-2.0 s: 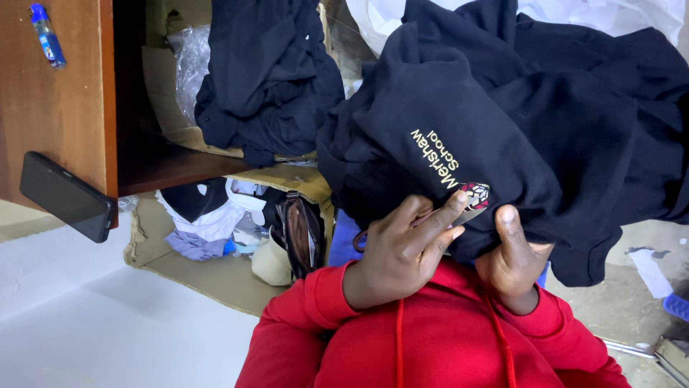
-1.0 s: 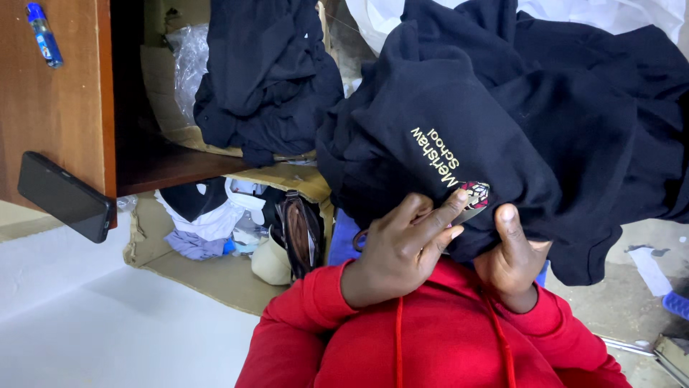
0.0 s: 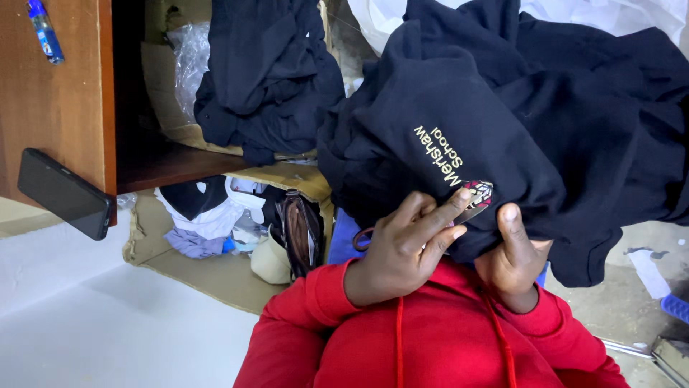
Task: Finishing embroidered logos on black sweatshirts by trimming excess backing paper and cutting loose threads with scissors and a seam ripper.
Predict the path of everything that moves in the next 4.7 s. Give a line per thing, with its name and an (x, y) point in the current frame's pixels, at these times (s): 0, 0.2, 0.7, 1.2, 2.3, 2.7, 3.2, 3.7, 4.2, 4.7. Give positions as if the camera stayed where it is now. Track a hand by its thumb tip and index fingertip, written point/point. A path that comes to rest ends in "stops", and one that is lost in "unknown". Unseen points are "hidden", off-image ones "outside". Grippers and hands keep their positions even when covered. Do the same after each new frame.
right hand: (511, 205)/(539, 171) (510, 205)/(534, 170) (508, 206)/(533, 175) (513, 208)/(537, 179) (516, 206)/(537, 175) (514, 207)/(539, 177) (509, 211)/(530, 181) (509, 211)/(536, 177) stops

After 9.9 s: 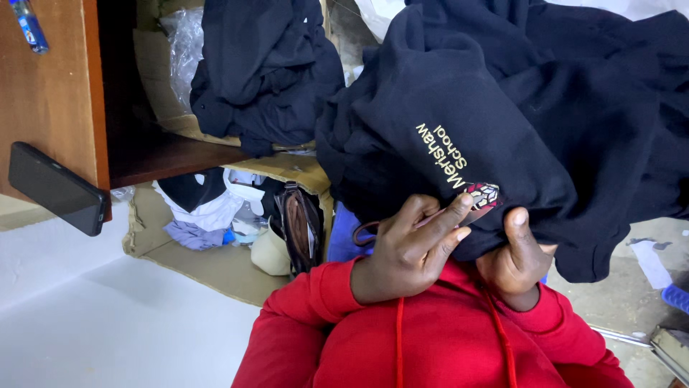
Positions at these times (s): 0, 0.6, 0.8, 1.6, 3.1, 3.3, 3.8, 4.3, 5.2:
right hand: (523, 211)/(544, 182) (523, 208)/(542, 180) (529, 204)/(541, 174) (525, 212)/(540, 181) (526, 215)/(540, 184) (531, 209)/(541, 170) (530, 212)/(533, 171) (532, 212)/(531, 171) (533, 206)/(519, 166)

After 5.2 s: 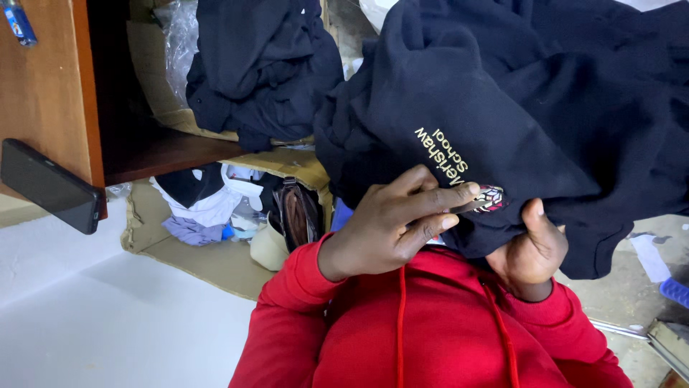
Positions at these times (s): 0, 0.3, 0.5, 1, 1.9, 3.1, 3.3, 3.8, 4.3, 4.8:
pink-handled thread snips: (456, 208) (455, 207) (457, 206) (457, 205) (464, 219) (454, 202) (455, 200) (456, 199) (456, 200) (435, 221)
left hand: (451, 220)/(473, 188) (451, 219)/(474, 186) (451, 218)/(475, 185) (454, 218)/(473, 186) (451, 190)/(466, 192) (456, 208)/(462, 187) (459, 208)/(466, 184) (461, 204)/(469, 183) (461, 205)/(469, 186) (458, 245)/(463, 213)
right hand: (535, 202)/(522, 160) (536, 201)/(530, 159) (536, 202)/(536, 161) (537, 204)/(534, 161) (516, 205)/(530, 170) (533, 201)/(535, 159) (528, 201)/(537, 160) (530, 199)/(538, 159) (530, 200)/(539, 157) (535, 199)/(550, 161)

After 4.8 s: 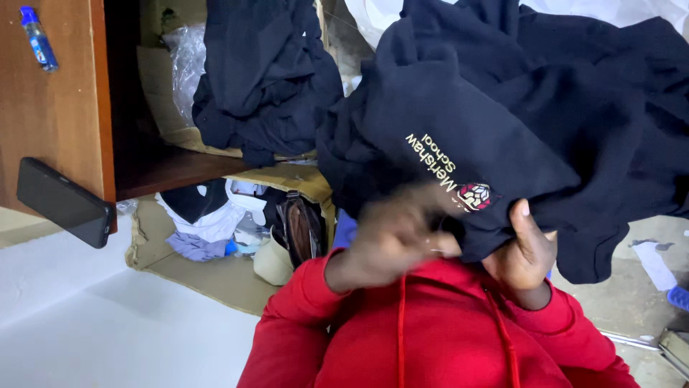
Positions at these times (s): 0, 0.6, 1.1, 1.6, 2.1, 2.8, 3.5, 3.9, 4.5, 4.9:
pink-handled thread snips: (433, 224) (440, 196) (436, 189) (446, 190) (445, 189) (445, 190) (445, 190) (445, 191) (451, 198) (454, 199)
left hand: (456, 246)/(460, 215) (453, 217)/(452, 169) (435, 193)/(467, 189) (443, 194)/(459, 178) (451, 203)/(465, 180) (449, 197)/(456, 177) (458, 199)/(459, 179) (456, 198)/(457, 180) (460, 209)/(461, 189) (449, 211)/(455, 184)
right hand: (530, 204)/(543, 168) (510, 207)/(528, 164) (529, 193)/(520, 166) (536, 186)/(538, 158) (521, 193)/(526, 156) (500, 195)/(504, 168) (501, 204)/(524, 175) (503, 199)/(532, 165) (516, 194)/(539, 157) (513, 196)/(548, 156)

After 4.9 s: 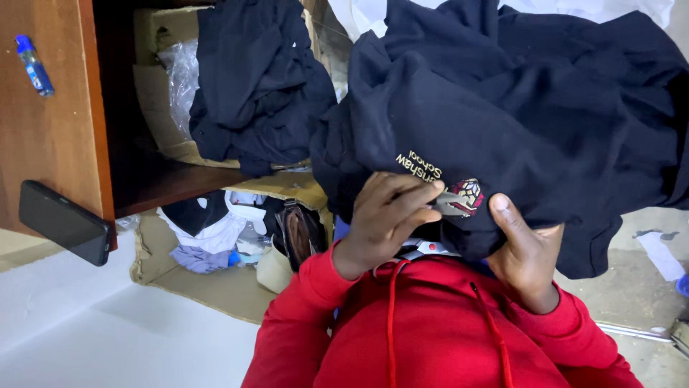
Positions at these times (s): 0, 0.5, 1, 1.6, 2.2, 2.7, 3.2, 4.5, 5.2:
pink-handled thread snips: (440, 203) (443, 220) (441, 215) (442, 215) (441, 211) (439, 210) (441, 212) stops
left hand: (436, 215)/(440, 188) (461, 235)/(462, 210) (452, 234)/(454, 205) (453, 233)/(456, 205) (448, 222)/(457, 202) (449, 223)/(454, 202) (449, 225)/(456, 202) (451, 228)/(457, 204) (445, 231)/(459, 204)
right hand: (498, 197)/(530, 156) (515, 189)/(534, 154) (496, 204)/(512, 162) (495, 209)/(510, 164) (489, 209)/(495, 163) (489, 206)/(488, 172) (488, 211)/(499, 164) (492, 208)/(508, 165) (491, 210)/(519, 165)

